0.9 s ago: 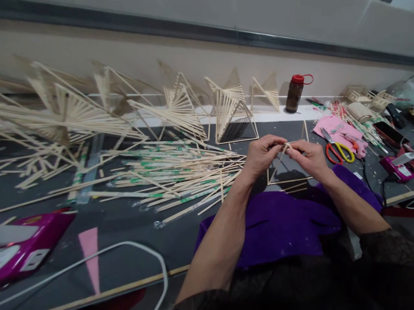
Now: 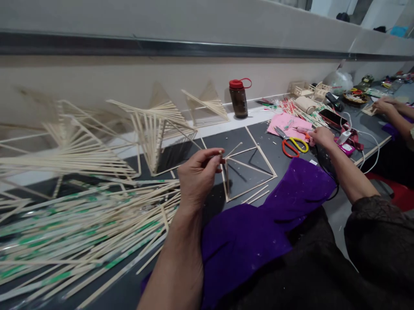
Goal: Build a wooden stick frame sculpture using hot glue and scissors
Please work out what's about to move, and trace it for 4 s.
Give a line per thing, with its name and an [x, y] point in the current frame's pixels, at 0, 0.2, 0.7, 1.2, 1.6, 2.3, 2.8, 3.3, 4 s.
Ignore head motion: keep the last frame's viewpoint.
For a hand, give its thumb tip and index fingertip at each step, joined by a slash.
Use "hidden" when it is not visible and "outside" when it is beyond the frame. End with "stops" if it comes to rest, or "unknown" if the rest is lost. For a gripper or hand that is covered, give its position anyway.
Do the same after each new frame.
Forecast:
pink hot glue gun: [307, 133] [308, 134] [307, 135] [312, 130] [300, 111] [261, 142] [259, 141] [263, 146] [262, 153]
right hand: [312, 134]/[314, 138] [315, 137]/[315, 141] [312, 138]/[311, 141] [312, 133]/[315, 137] [299, 125]/[296, 122] [262, 158]/[267, 155] [262, 158]/[267, 155] [263, 160]/[267, 155] [263, 164]/[259, 153]

